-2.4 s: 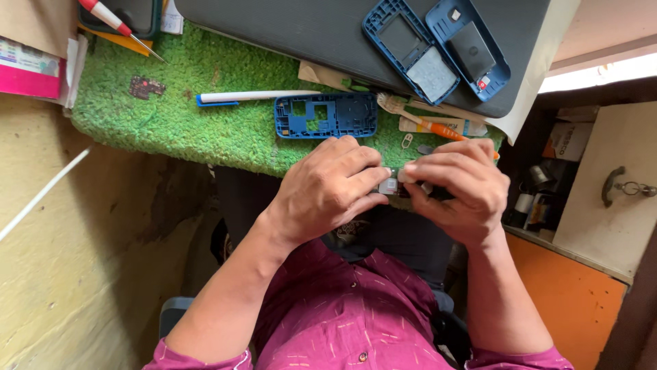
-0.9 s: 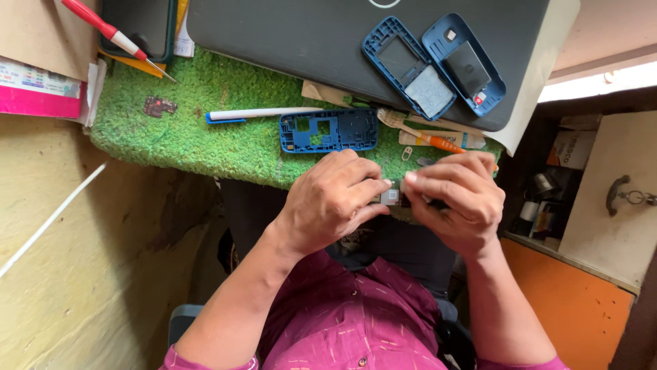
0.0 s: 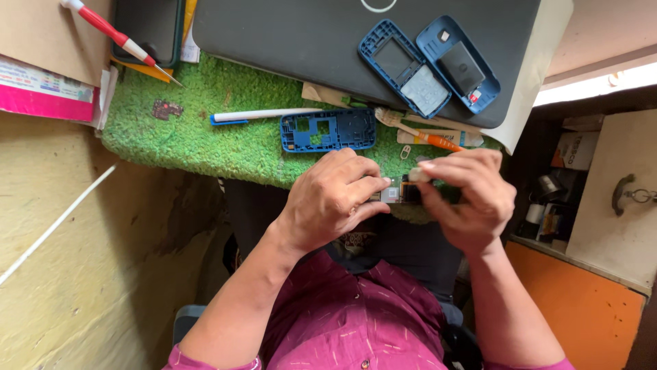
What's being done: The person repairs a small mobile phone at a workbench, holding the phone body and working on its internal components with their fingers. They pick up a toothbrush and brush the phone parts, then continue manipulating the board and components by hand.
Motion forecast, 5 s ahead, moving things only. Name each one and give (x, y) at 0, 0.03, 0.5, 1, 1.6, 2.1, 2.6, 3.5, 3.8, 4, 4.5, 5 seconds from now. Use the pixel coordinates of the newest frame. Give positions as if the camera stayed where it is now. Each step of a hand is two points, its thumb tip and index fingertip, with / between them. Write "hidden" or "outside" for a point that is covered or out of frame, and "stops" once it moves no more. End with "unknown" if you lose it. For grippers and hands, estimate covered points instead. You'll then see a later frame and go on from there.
small white eraser: (418, 175) (421, 175) (405, 192) (406, 184) (414, 179) (403, 187) (406, 175) (406, 188) (408, 176) (404, 185) (405, 179) (409, 175)
right hand: (418, 177)/(428, 166) (422, 177)/(432, 163) (409, 192)/(412, 184) (413, 184)/(416, 177) (414, 185)/(423, 173) (407, 189)/(410, 178) (407, 178)/(413, 169) (407, 191)/(412, 178) (408, 180)/(417, 167) (404, 191)/(408, 177) (406, 183)/(413, 170) (412, 181)/(419, 169)

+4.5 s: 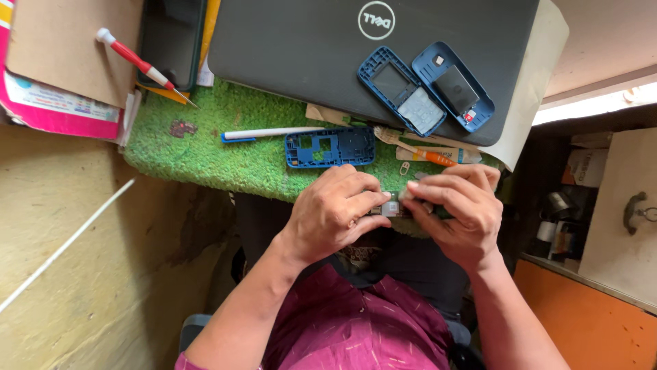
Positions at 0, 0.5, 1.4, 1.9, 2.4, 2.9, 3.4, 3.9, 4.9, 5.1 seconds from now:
small white eraser: (407, 194) (408, 188) (407, 194) (433, 171) (441, 157) stops
orange and white toothbrush: (428, 155) (428, 155) (428, 155) (428, 155) (428, 155) (480, 185) (484, 195) (477, 193) (472, 212) (485, 196)
left hand: (384, 225)/(383, 200) (387, 227)/(385, 202) (387, 228)/(386, 203) (387, 227)/(385, 201) (385, 226)/(386, 197) (387, 223)/(391, 186) (386, 224)/(390, 176) stops
right hand: (409, 198)/(415, 186) (415, 196)/(421, 184) (413, 206)/(420, 195) (436, 182)/(449, 169) (455, 173)/(468, 158) (502, 190)/(495, 177) (498, 198)/(506, 178) (486, 199)/(498, 186) (489, 211)/(504, 196) (493, 207)/(507, 191)

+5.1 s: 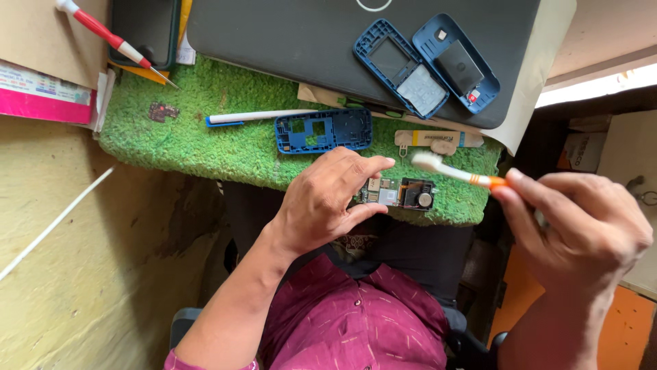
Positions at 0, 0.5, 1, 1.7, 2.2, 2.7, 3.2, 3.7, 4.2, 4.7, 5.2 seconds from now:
orange and white toothbrush: (488, 182) (438, 165) (416, 155) (401, 144) (403, 138) stops
thin metal blade: (427, 162) (427, 162) (427, 162) (427, 162) (434, 163) (417, 181) (399, 200) stops
left hand: (381, 212)/(389, 161) (385, 199)/(382, 165) (385, 197)/(384, 188) (371, 196)/(379, 190) (379, 203)/(378, 193) (380, 199)/(381, 189) (383, 198)/(386, 186) (382, 197)/(386, 185) (382, 198)/(385, 186) (382, 198)/(386, 186) (378, 201)/(383, 193)
right hand: (493, 193)/(508, 176) (473, 172)/(481, 163) (443, 168)/(448, 162) (456, 159)/(466, 160) (443, 177)/(451, 159) (433, 205)/(431, 195) (403, 207)/(411, 211) stops

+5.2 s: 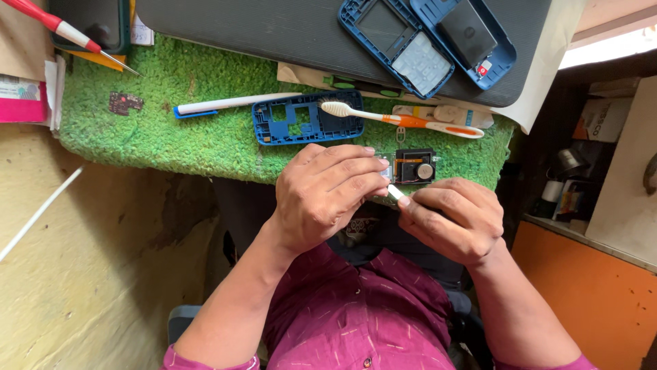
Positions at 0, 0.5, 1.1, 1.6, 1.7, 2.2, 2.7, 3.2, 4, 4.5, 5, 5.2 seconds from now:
thin metal blade: (396, 192) (398, 192) (397, 192) (399, 190) (402, 192) (408, 183) (402, 183) (400, 183) (402, 185) (398, 184) stops
left hand: (377, 187)/(382, 180) (388, 202)/(384, 187) (387, 209)/(387, 198) (388, 207)/(389, 197) (388, 206)/(387, 198) (388, 203)/(387, 194) stops
right hand: (403, 196)/(411, 201) (403, 199)/(409, 199) (402, 200)/(408, 199) (404, 198)/(410, 198) (408, 195)/(413, 196) (417, 183)/(421, 177) (426, 182)/(416, 179) (427, 186)/(414, 181) (419, 186)/(412, 184) stops

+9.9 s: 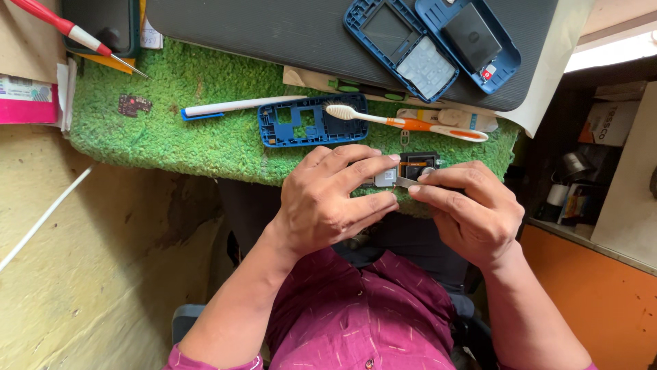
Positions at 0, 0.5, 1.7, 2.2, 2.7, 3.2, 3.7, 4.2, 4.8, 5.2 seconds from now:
thin metal blade: (407, 183) (412, 183) (444, 185) (431, 188) (433, 181) (428, 187) (428, 184) (430, 183) (462, 163) (461, 158)
left hand: (392, 207)/(392, 194) (393, 208)/(392, 195) (399, 220)/(408, 187) (394, 218)/(407, 188) (394, 218)/(407, 188) (396, 218)/(411, 181) (396, 217)/(409, 184) (393, 215)/(409, 187) (412, 230)/(422, 161) (405, 231)/(419, 161)
right hand: (424, 193)/(417, 186) (427, 187)/(427, 185) (459, 191)/(464, 182) (452, 202)/(448, 187) (447, 185)/(448, 174) (447, 195)/(445, 183) (448, 191)/(446, 179) (448, 182)/(448, 171) (472, 165)/(474, 154) (462, 170)/(450, 160)

